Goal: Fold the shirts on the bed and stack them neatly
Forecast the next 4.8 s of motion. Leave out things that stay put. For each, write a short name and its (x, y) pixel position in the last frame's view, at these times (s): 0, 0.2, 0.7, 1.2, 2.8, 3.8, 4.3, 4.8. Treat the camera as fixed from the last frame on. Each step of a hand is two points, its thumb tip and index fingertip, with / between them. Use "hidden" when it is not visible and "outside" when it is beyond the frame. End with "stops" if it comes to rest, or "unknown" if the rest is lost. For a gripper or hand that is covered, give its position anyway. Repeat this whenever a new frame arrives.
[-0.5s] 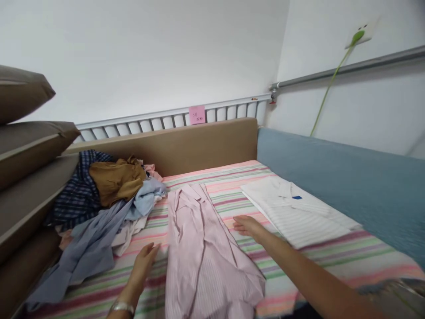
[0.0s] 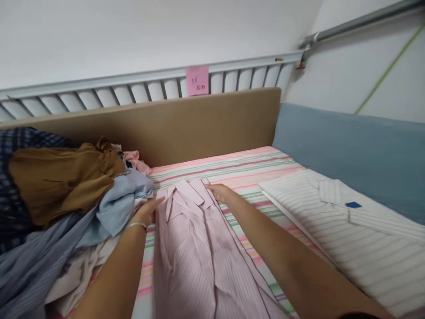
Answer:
pink striped shirt: (203, 261) (202, 261) outside outside outside outside outside outside
left hand: (167, 198)/(165, 201) (174, 192)/(169, 194) (165, 291)/(161, 281) outside (174, 305)/(168, 299) outside outside outside

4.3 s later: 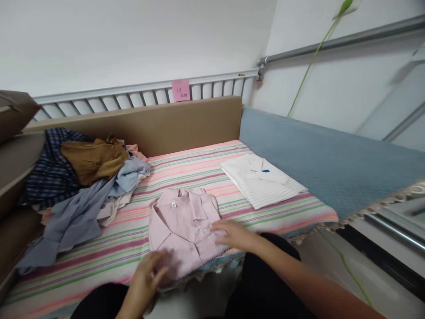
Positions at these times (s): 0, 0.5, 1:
left hand: (165, 264)/(165, 250) (159, 216)/(157, 218) (162, 216)/(160, 216)
right hand: (217, 237)/(211, 229) (205, 203)/(206, 205) (205, 198)/(204, 196)

